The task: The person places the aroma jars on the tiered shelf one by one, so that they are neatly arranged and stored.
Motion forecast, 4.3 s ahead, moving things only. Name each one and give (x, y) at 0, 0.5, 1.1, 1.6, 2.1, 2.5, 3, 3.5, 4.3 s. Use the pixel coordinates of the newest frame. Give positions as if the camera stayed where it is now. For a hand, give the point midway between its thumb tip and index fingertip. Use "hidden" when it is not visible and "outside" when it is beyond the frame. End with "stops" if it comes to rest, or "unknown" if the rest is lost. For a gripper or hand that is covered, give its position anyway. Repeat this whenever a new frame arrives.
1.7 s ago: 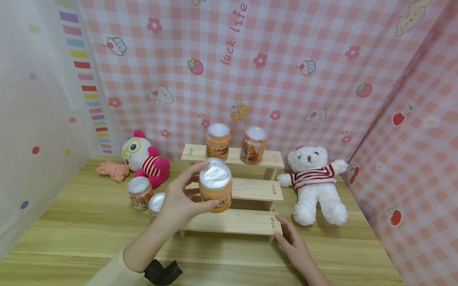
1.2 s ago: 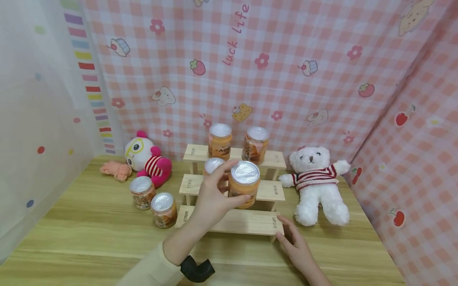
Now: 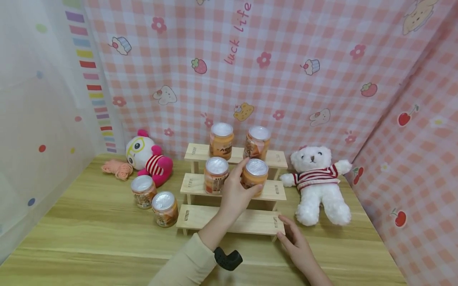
left hand: (254, 170) (252, 171) (252, 168) (223, 176) (180, 171) (150, 166) (138, 169) (142, 178) (146, 183)

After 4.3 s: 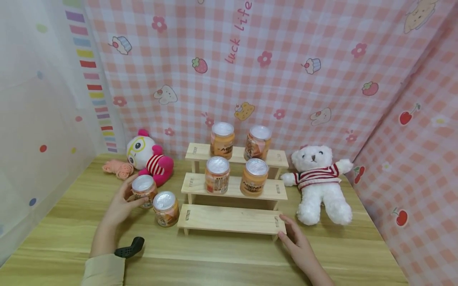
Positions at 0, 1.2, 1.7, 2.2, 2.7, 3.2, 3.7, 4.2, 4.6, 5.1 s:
orange aroma jar with silver lid: (145, 191) (132, 182) (136, 178) (165, 184) (190, 194) (204, 201) (212, 208) stops
left hand: (147, 183) (134, 175) (137, 170) (165, 176) (188, 184) (203, 192) (212, 199) (213, 201) (213, 202) (209, 199)

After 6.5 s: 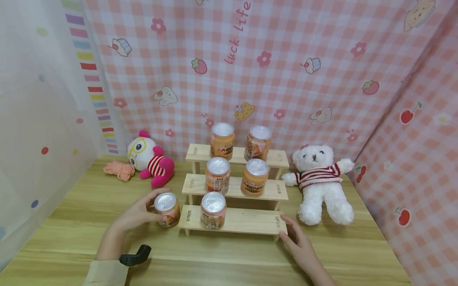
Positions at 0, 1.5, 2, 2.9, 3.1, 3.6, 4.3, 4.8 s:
orange aroma jar with silver lid: (167, 210) (157, 198) (159, 193) (188, 199) (204, 201) (235, 209) (250, 213) (253, 214)
left hand: (170, 200) (163, 189) (166, 182) (199, 186) (216, 190) (244, 197) (255, 203) (256, 205)

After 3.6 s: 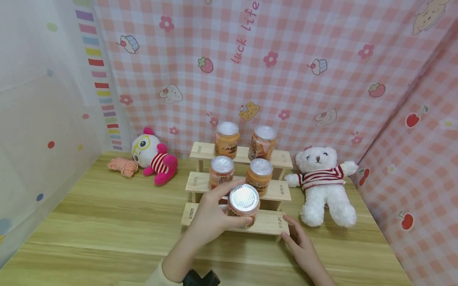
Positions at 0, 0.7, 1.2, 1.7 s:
orange aroma jar with silver lid: (243, 207) (256, 212) stops
left hand: (248, 196) (258, 203) stops

